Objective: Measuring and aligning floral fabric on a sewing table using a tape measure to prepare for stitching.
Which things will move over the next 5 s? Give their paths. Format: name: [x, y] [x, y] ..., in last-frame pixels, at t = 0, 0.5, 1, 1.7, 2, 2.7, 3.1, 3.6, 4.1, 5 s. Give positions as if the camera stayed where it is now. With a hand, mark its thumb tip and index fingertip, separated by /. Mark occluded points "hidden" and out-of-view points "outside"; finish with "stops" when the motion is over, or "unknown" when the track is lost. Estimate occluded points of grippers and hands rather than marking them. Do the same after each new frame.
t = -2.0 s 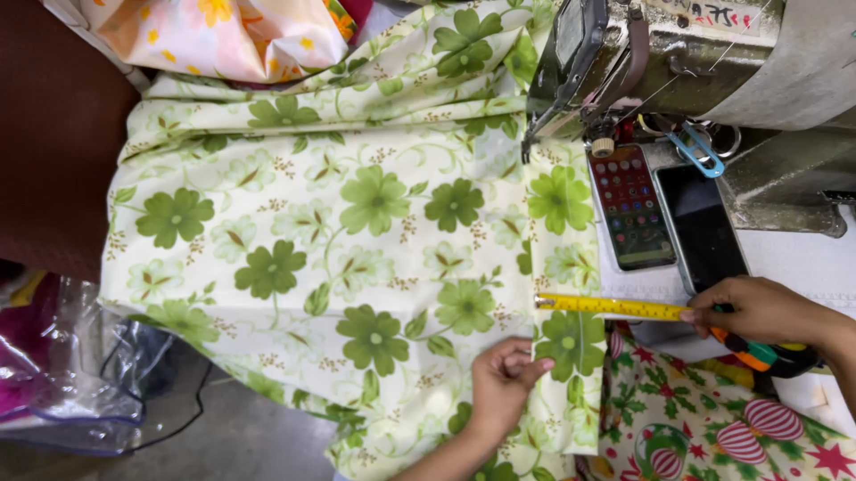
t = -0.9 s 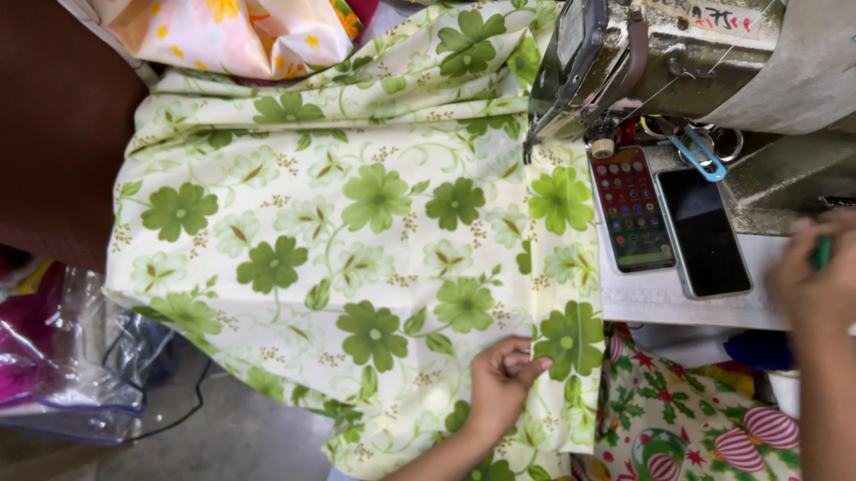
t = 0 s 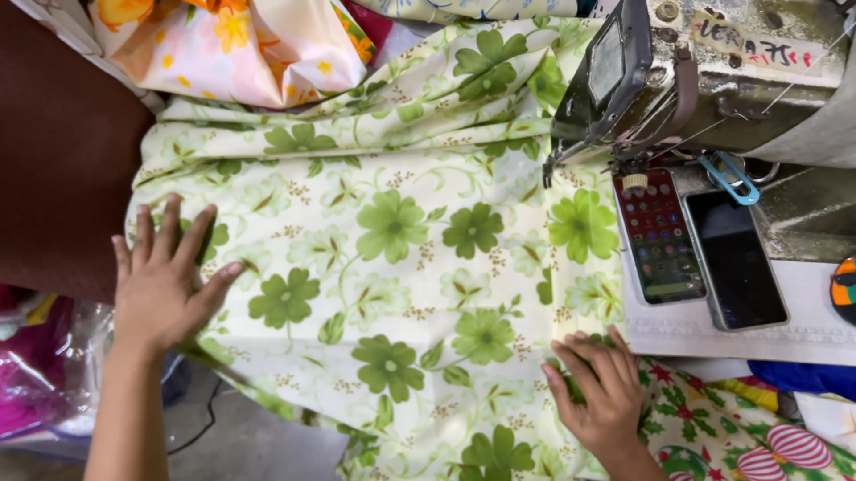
green floral fabric: [381, 274] [381, 258] [378, 255] [376, 246] [367, 249] [366, 247] [361, 249] [365, 250] [379, 270] [378, 253]
left hand: [231, 264]/[212, 206] [237, 223]/[213, 180] [215, 183]/[193, 201] [220, 183]/[196, 186] [267, 215]/[226, 179] [276, 178]/[232, 155] [277, 157]/[231, 145] [246, 217]/[195, 187] [233, 186]/[183, 145] [224, 190]/[184, 156]
right hand: [545, 367]/[553, 350] [541, 339]/[553, 328] [530, 328]/[546, 305] [527, 295]/[545, 265] [522, 284]/[541, 247] [523, 255]/[544, 213] [522, 262]/[544, 211] [576, 376]/[604, 346] outside [730, 325]/outside

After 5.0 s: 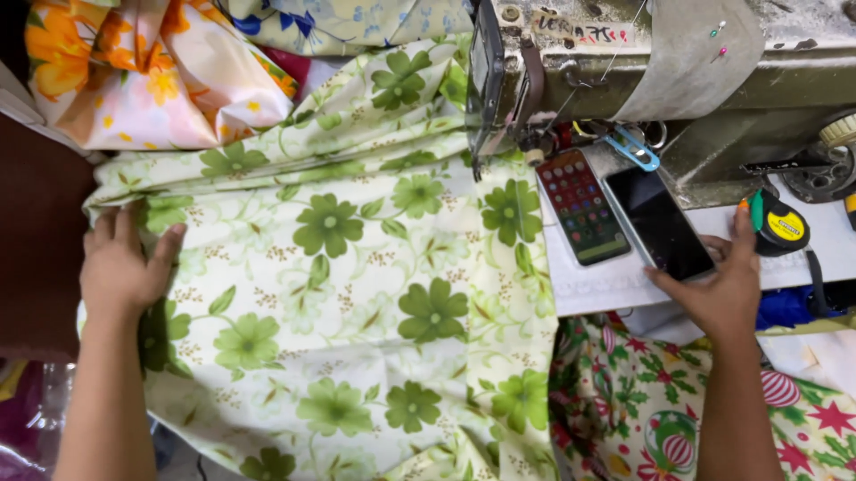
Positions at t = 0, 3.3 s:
smartphone with black screen: [661, 224] [320, 439]
left hand: [178, 230]/[138, 206] [317, 440]/[308, 422]
right hand: [653, 272]/[745, 211] [412, 458]/[403, 424]

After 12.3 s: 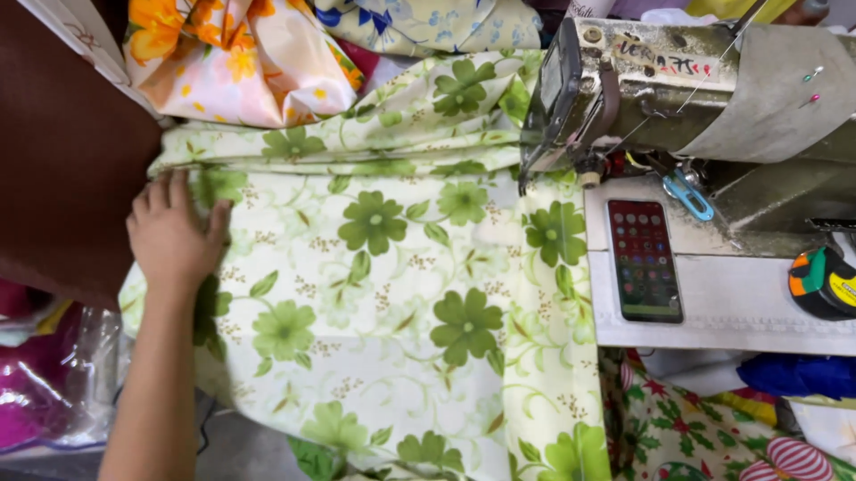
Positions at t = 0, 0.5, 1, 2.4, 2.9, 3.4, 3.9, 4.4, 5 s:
orange, green and black tape measure: [824, 283] [824, 283] [824, 283] [824, 283] [824, 283] [824, 283] [807, 275] [621, 401] [617, 413]
left hand: [226, 205]/[187, 171] [556, 353]/[516, 389] [551, 379]/[530, 372] [261, 194]/[226, 167] [413, 317]/[425, 315] [547, 393]/[519, 408] [532, 391]/[517, 389] [532, 390]/[552, 373] [535, 395]/[535, 406]

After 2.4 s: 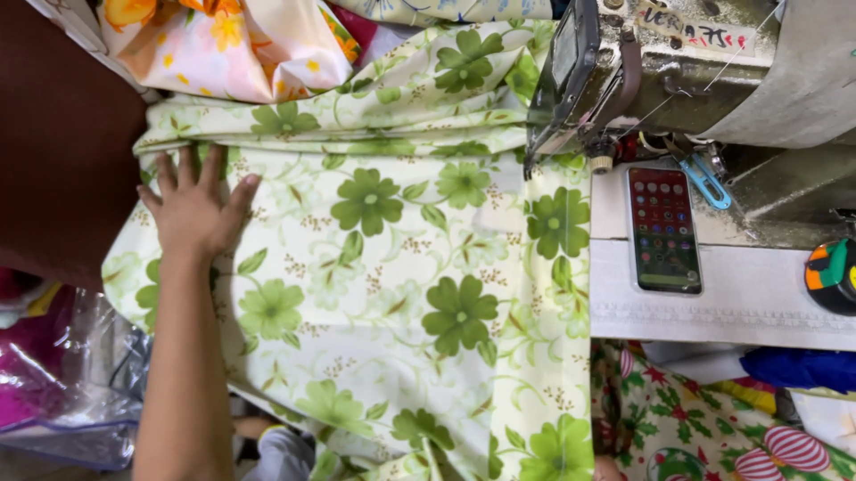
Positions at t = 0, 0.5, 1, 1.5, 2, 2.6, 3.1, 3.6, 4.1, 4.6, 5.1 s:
orange, green and black tape measure: [835, 275] [835, 275] [835, 275] [827, 273] [626, 402] [622, 414] [749, 451] [755, 374] [748, 373] [795, 295] [785, 281]
left hand: [253, 175]/[216, 146] [411, 308]/[424, 306] [548, 389]/[519, 403] [532, 387]/[517, 385] [533, 387]/[554, 369] [535, 390]/[535, 402] [520, 388]/[523, 397] [514, 394]/[545, 378] [517, 397]/[544, 370] [523, 398]/[546, 368] [437, 374]/[452, 354]

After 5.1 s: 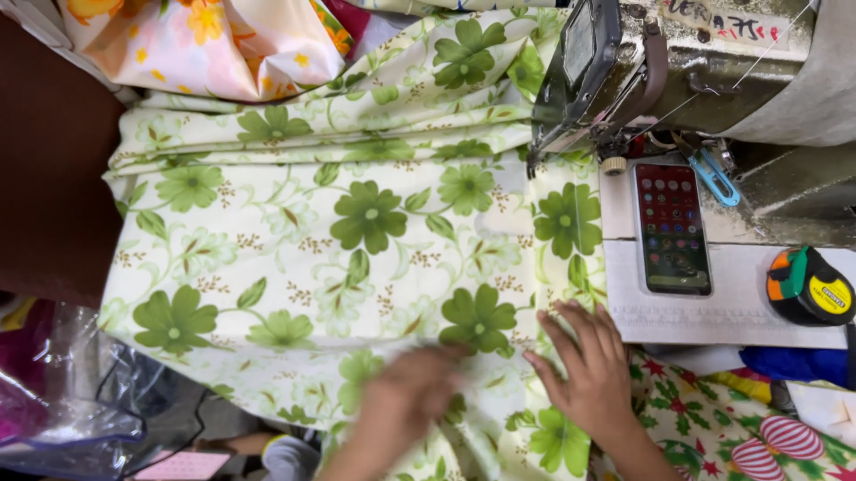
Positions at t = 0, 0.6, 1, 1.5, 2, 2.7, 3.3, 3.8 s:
green floral fabric: [361, 265] [354, 251] [355, 246] [355, 245] [357, 234] [352, 232] [351, 224] [357, 233]
left hand: [445, 387]/[461, 365] [237, 263]/[224, 205] [238, 260]/[225, 202] [241, 254]/[226, 198] [246, 229]/[232, 175] [237, 160]/[218, 144] [242, 139]/[219, 136] [284, 203]/[261, 181]
right hand: [525, 357]/[541, 313] [516, 343]/[534, 318] [513, 339]/[532, 311] [514, 335]/[534, 308] [513, 313]/[534, 280] [509, 268]/[531, 225] [511, 246]/[530, 198] [514, 373]/[546, 311]

